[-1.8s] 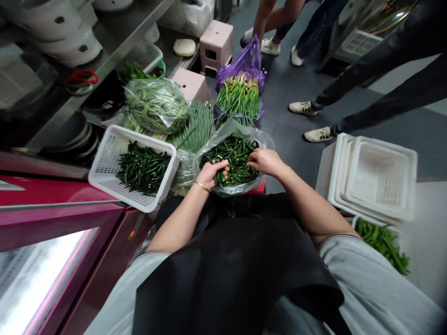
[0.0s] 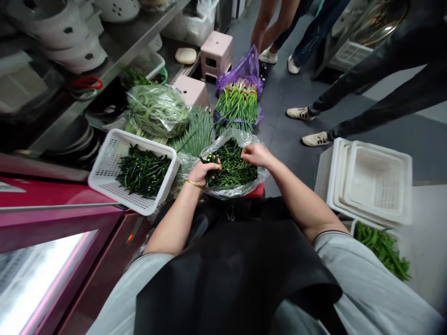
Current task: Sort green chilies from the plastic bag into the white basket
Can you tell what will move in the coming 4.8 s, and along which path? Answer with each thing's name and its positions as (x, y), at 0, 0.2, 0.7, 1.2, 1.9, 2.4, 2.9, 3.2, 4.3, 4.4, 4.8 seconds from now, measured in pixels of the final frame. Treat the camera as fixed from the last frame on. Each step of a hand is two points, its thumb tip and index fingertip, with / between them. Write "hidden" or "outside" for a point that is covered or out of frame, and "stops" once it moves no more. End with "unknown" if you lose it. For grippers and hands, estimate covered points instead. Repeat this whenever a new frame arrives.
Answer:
bunch of green chilies: (210, 162) (213, 161) (222, 156) (218, 172) (226, 164) (211, 156) hidden hidden hidden hidden hidden
bunch of green chilies: hidden hidden hidden hidden hidden hidden hidden hidden (235, 163) (234, 163) (211, 161)
left hand: (220, 167)/(220, 163) (220, 165)/(220, 161) (235, 163)/(231, 157) (230, 174)/(227, 168) (238, 160)/(234, 160) (224, 162)/(221, 157) unknown
right hand: (244, 156)/(243, 157) (250, 157)/(254, 156) (234, 152)/(238, 154) (242, 162)/(247, 168) (240, 168)/(240, 172) (249, 167)/(248, 160) (245, 167)/(251, 165) (252, 174)/(255, 175) (240, 170)/(240, 171) (239, 170)/(239, 171) (247, 170)/(247, 169)

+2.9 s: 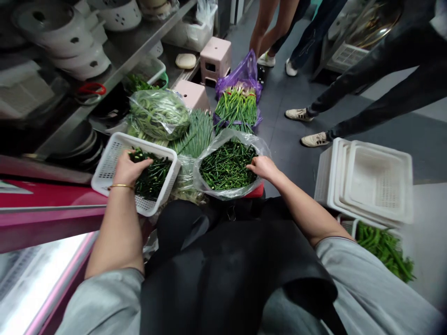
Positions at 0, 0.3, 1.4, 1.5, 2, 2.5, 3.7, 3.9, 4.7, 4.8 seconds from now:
bunch of green chilies: hidden hidden (234, 164) (234, 164) (211, 161) (220, 161) (234, 167) (221, 161) (222, 163) (217, 160)
right hand: (245, 167)/(250, 165) (251, 174)/(255, 175) (240, 170)/(240, 171) (239, 170)/(238, 171) (247, 171)/(247, 170) (246, 161)/(250, 162) (240, 153)/(241, 166) (244, 170)/(246, 171) (239, 156)/(242, 153) (240, 162)/(240, 161)

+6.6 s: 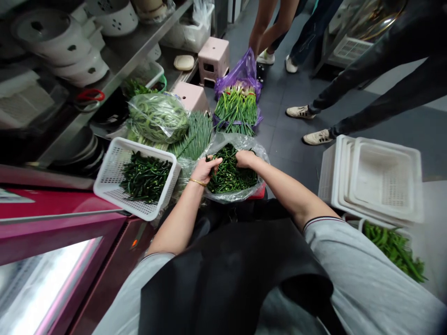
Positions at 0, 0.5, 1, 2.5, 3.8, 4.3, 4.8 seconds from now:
bunch of green chilies: (210, 159) (225, 160) (228, 172) (207, 163) (224, 177) (228, 177) (208, 171)
left hand: (223, 160)/(215, 164) (234, 165)/(232, 165) (236, 179)/(234, 178) (221, 161)/(216, 164) (237, 174)/(235, 176) (239, 180)/(235, 183) (221, 167)/(219, 168)
right hand: (237, 165)/(238, 161) (230, 158)/(233, 162) (234, 168)/(244, 174) (245, 183)/(246, 180) (236, 179)/(236, 182) (235, 168)/(238, 176) (240, 171)/(244, 169)

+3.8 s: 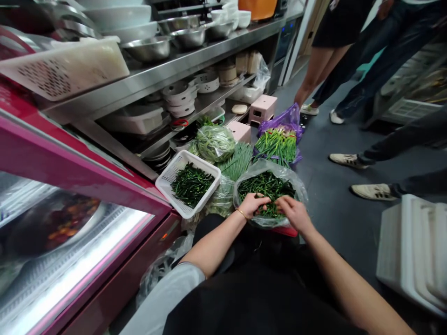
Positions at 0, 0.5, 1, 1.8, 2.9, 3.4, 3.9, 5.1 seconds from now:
bunch of green chilies: (259, 198) (264, 199) (246, 189) (264, 208) (274, 192) (256, 183) (257, 184) (259, 186)
left hand: (272, 198)/(269, 201) (274, 204)/(269, 206) (259, 187)/(256, 189) (272, 214)/(269, 214) (272, 196)/(278, 193) (264, 189)/(260, 187) (268, 191)/(262, 187) (268, 194)/(263, 188)
right hand: (271, 202)/(269, 206) (271, 192)/(272, 201) (274, 199)/(278, 199) (271, 204)/(274, 217) (283, 193)/(283, 195) (271, 195)/(272, 195) (280, 197)/(278, 195) (281, 200)/(283, 200)

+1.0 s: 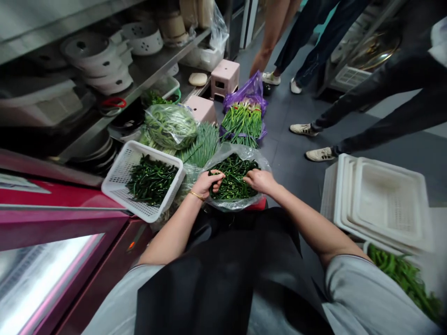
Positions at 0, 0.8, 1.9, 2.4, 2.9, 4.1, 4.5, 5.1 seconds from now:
bunch of green chilies: (212, 179) (232, 195) (242, 175) (223, 170) (224, 171) (226, 173) (225, 172) (233, 169)
left hand: (225, 175)/(223, 177) (240, 201)/(238, 200) (240, 180)/(246, 176) (232, 175)/(228, 173) (235, 176)/(230, 173) (235, 179)/(231, 174) (234, 177)/(230, 172) (243, 174)/(237, 169)
right hand: (243, 181)/(247, 180) (239, 190)/(243, 200) (250, 176)/(251, 177) (240, 178)/(241, 177) (249, 178)/(247, 176) (250, 180)/(252, 179) (250, 178)/(251, 178) (240, 166)/(241, 170)

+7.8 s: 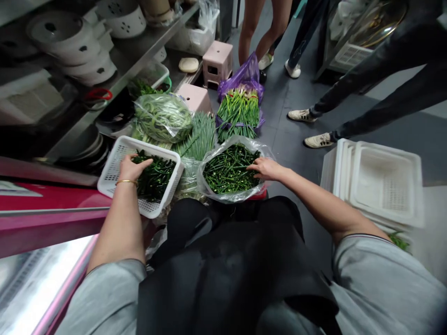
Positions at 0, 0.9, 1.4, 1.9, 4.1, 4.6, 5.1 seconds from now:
small bunch of green chilies: hidden (241, 164) (226, 162) (217, 159) (160, 184) (168, 184) (173, 187)
right hand: (254, 175)/(248, 169) (243, 163)/(245, 165) (242, 169)/(242, 169) (241, 168)/(242, 168) unknown

